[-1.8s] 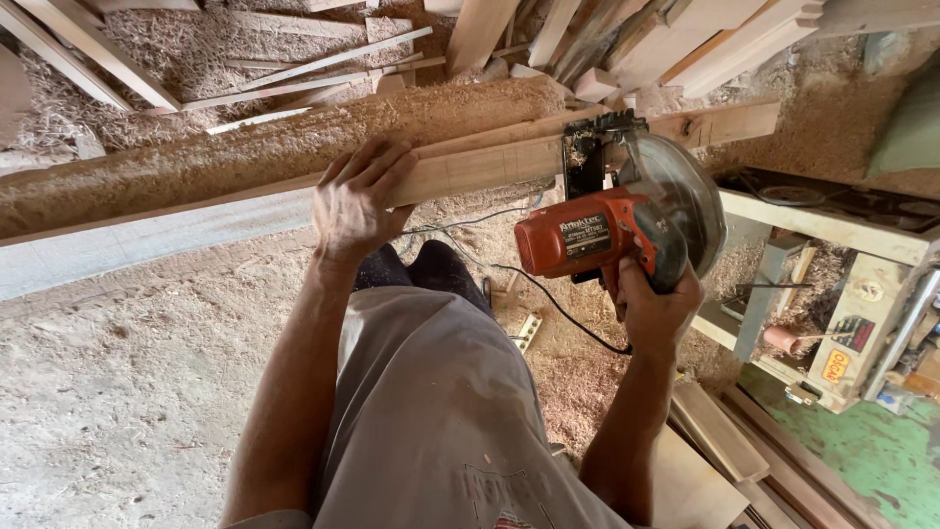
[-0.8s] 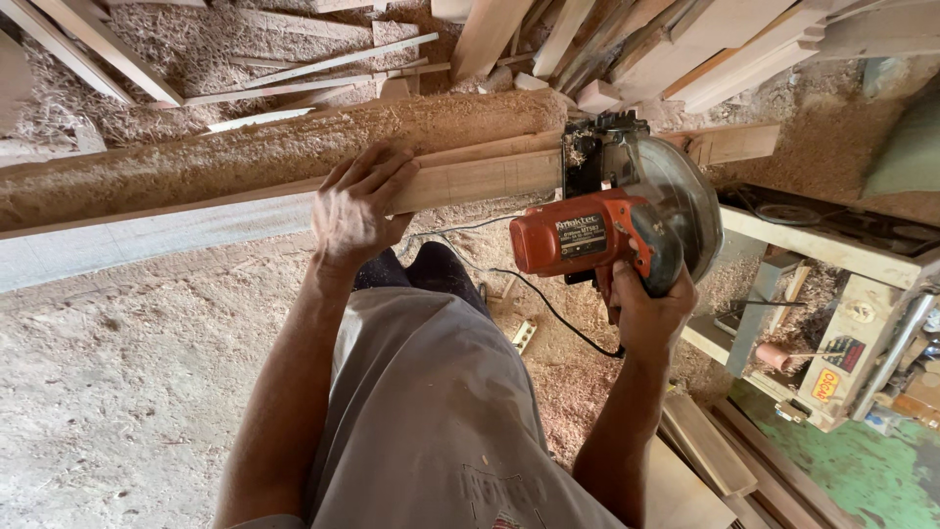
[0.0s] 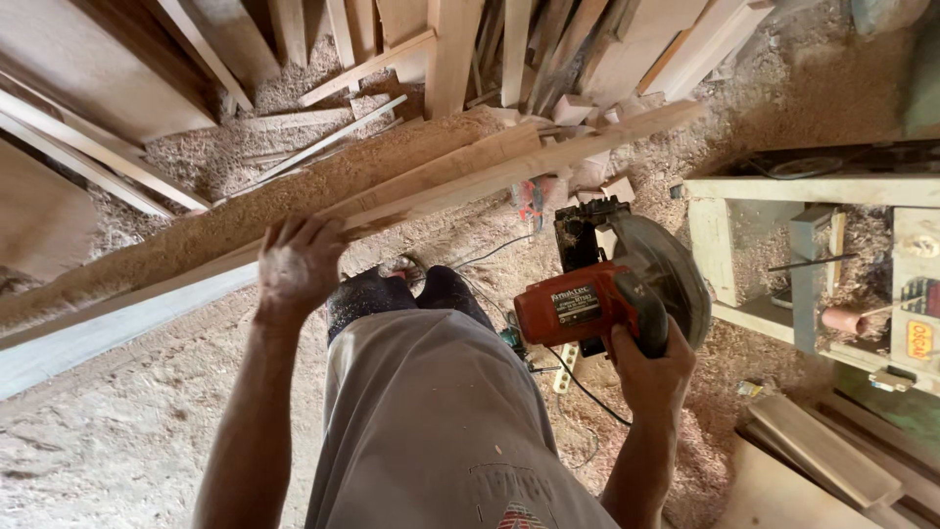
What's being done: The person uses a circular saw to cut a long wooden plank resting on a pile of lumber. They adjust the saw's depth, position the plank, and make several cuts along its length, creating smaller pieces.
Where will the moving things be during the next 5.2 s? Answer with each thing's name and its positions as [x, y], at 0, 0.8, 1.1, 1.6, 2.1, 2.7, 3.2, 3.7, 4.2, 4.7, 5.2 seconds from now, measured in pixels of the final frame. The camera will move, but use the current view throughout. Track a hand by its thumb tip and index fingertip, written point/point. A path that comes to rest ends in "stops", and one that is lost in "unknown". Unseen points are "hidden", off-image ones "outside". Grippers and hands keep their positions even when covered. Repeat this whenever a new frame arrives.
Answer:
red circular saw: [617, 291] [518, 227] [510, 214] [508, 198] [512, 198] [510, 189] [503, 175] [491, 166] [491, 168] [484, 154] [487, 161]
long pale wooden plank with saw cuts: [301, 247] [276, 232] [275, 225] [283, 230] [281, 228] [284, 226] [281, 222] [282, 222] [276, 219] [278, 217] [275, 211]
left hand: [345, 242]/[342, 223] [359, 212]/[346, 204] [350, 199]/[346, 199] [354, 197]/[351, 197] [353, 195]/[350, 200] [353, 194]/[352, 199] [350, 192]/[350, 199] [350, 194]/[352, 199] [342, 193]/[346, 196] [335, 188]/[343, 193] [335, 190]/[340, 193]
right hand: [617, 324]/[628, 307] [520, 266]/[530, 250] [515, 256]/[525, 239] [517, 237]/[525, 230] [522, 234]/[531, 219] [520, 230]/[525, 217] [510, 223]/[518, 213] [534, 198]/[513, 198] [533, 199]/[516, 205] [521, 183]/[506, 187] [521, 192]/[507, 202]

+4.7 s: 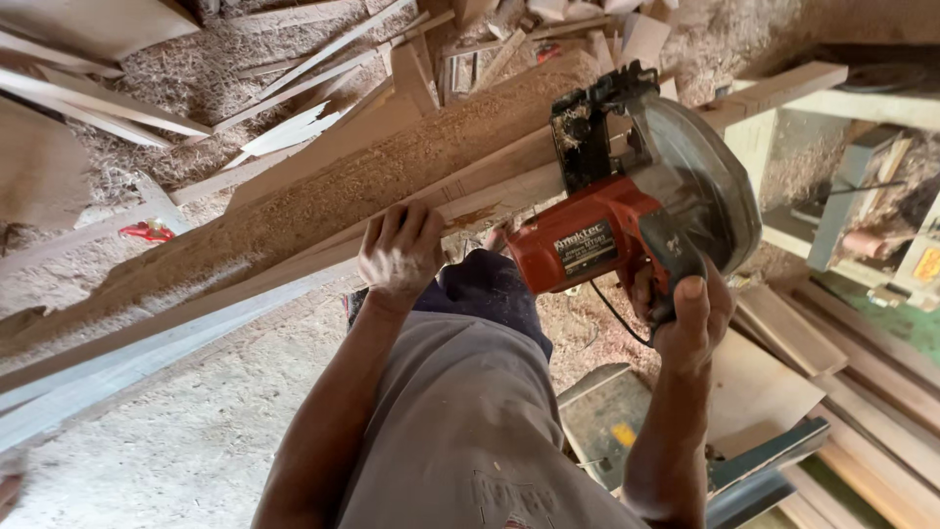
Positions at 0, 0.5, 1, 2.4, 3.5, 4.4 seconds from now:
red circular saw: [634, 209] [630, 208] [637, 209] [634, 137] [678, 325] [619, 229]
long pale wooden plank with saw cuts: [360, 256] [358, 251] [357, 250] [349, 244] [334, 252] [339, 236]
left hand: [421, 214]/[429, 218] [421, 217]/[427, 222] [424, 210]/[428, 220] [425, 211]/[429, 215] [402, 242]/[379, 221] [445, 195]/[433, 190]
right hand: [701, 278]/[654, 246] [688, 273]/[648, 256] [693, 277]/[652, 259] [626, 209]/[651, 188] [676, 363]/[693, 348] [622, 273]/[634, 263]

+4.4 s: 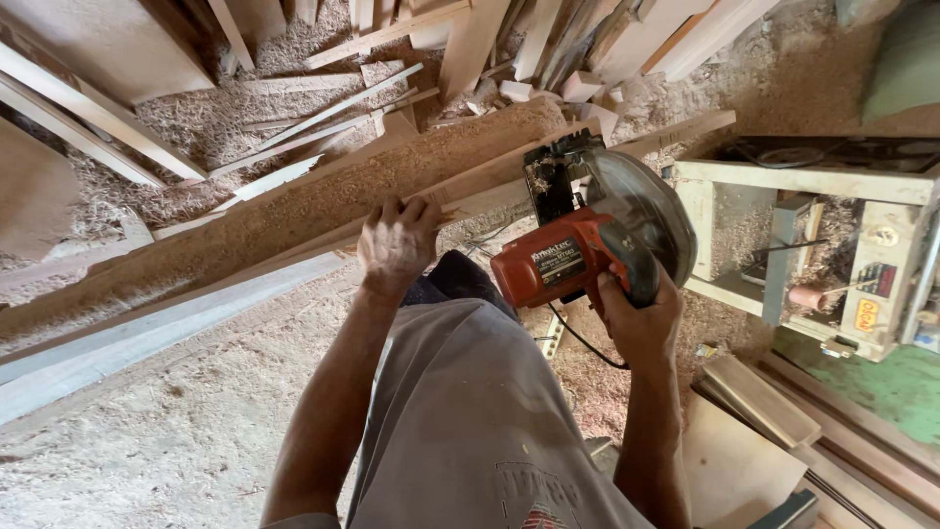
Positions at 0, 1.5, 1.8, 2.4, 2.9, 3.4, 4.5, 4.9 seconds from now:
red circular saw: [599, 235] [578, 156] [579, 165] [614, 264] [559, 219] [556, 205] [547, 202] [540, 178]
long pale wooden plank with saw cuts: [338, 253] [350, 251] [339, 260] [307, 254] [293, 250] [297, 248] [291, 247] [286, 243]
left hand: [439, 216]/[428, 211] [440, 222]/[430, 222] [426, 232]/[409, 230] [389, 214]/[379, 210] [390, 215]/[390, 201] stops
right hand: [604, 274]/[614, 265] [575, 199]/[589, 177] [580, 220]/[599, 196] [616, 306]/[631, 284] [569, 258]/[576, 241] [570, 249]/[578, 232] [558, 248]/[564, 237] [550, 226]/[558, 214]

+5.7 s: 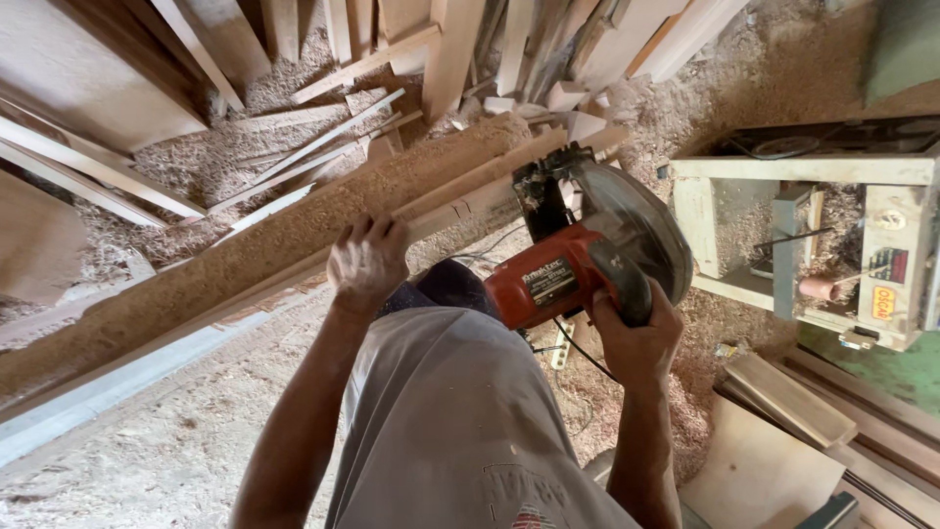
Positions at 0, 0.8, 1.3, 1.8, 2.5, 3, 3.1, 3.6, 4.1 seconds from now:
red circular saw: [592, 254] [567, 229] [565, 225] [564, 219] [542, 156] [586, 255] [606, 281] [638, 313] [636, 308]
long pale wooden plank with saw cuts: [308, 275] [308, 268] [308, 265] [308, 262] [298, 253] [299, 257] [291, 256] [289, 236] [240, 258]
left hand: [397, 235]/[393, 239] [397, 233]/[400, 224] [395, 231]/[397, 224] [393, 228]/[397, 222] [390, 227]/[391, 225] [391, 235]/[369, 204] [388, 238]/[365, 199] [373, 223]/[351, 176] [312, 249]/[268, 212]
right hand: [600, 292]/[611, 274] [581, 267]/[584, 254] [580, 264]/[585, 247] [576, 262]/[581, 247] [545, 198]/[560, 174] [590, 298]/[605, 281] [604, 319]/[617, 301] [604, 350]/[617, 316] [599, 344]/[609, 300]

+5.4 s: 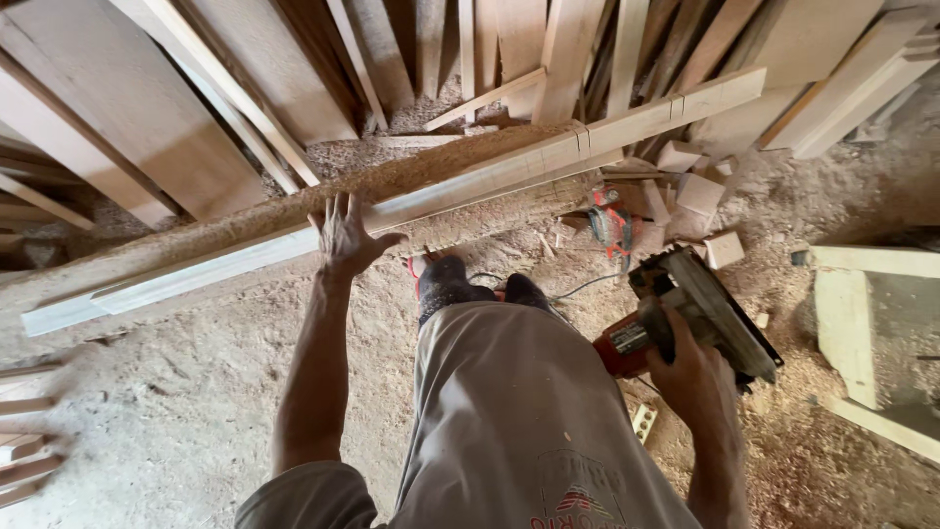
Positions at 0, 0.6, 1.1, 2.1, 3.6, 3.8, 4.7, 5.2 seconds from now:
red circular saw: [690, 323] [699, 336] [686, 338] [506, 202] [497, 191] [498, 185] [466, 93] [530, 208]
long pale wooden plank with saw cuts: [404, 210] [407, 211] [393, 217] [401, 173] [415, 168] [416, 167] [406, 183] [396, 161]
left hand: [399, 237]/[364, 195] [380, 226]/[386, 201] [392, 208]/[402, 202] [407, 185]/[397, 173] [424, 199]/[427, 182] [424, 198]/[425, 182] [422, 193]/[419, 182] [403, 181]/[398, 172]
right hand: [655, 352]/[672, 308] [669, 364]/[691, 328] [662, 359]/[684, 324] [447, 247]/[482, 203] [425, 216]/[457, 183] [420, 216]/[451, 180] [370, 119]/[425, 85] [452, 231]/[493, 196]

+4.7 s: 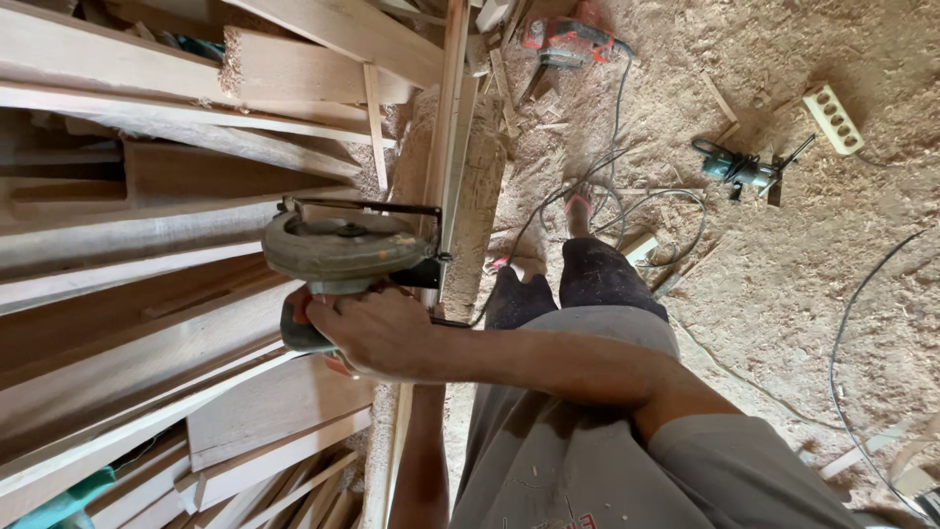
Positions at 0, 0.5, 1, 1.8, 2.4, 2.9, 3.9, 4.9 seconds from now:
red circular saw: [350, 264] [472, 266] [444, 275] [440, 274] [422, 269] [358, 271] [769, 126] [752, 111]
long pale wooden plank with saw cuts: [423, 316] [409, 299] [406, 308] [407, 311] [414, 314] [414, 329] [448, 302] outside
left hand: [438, 306]/[428, 303] [428, 302]/[420, 302] [432, 309]/[422, 303] [434, 308]/[422, 295] [435, 309]/[421, 290] [434, 306]/[418, 283] [469, 294]/[429, 289] outside
right hand: [334, 363]/[323, 310] [450, 357]/[437, 306] [417, 362]/[418, 316] [409, 365]/[409, 319] [393, 364]/[389, 311] [344, 365]/[328, 321] [743, 223]/[729, 175] [740, 201]/[719, 149]

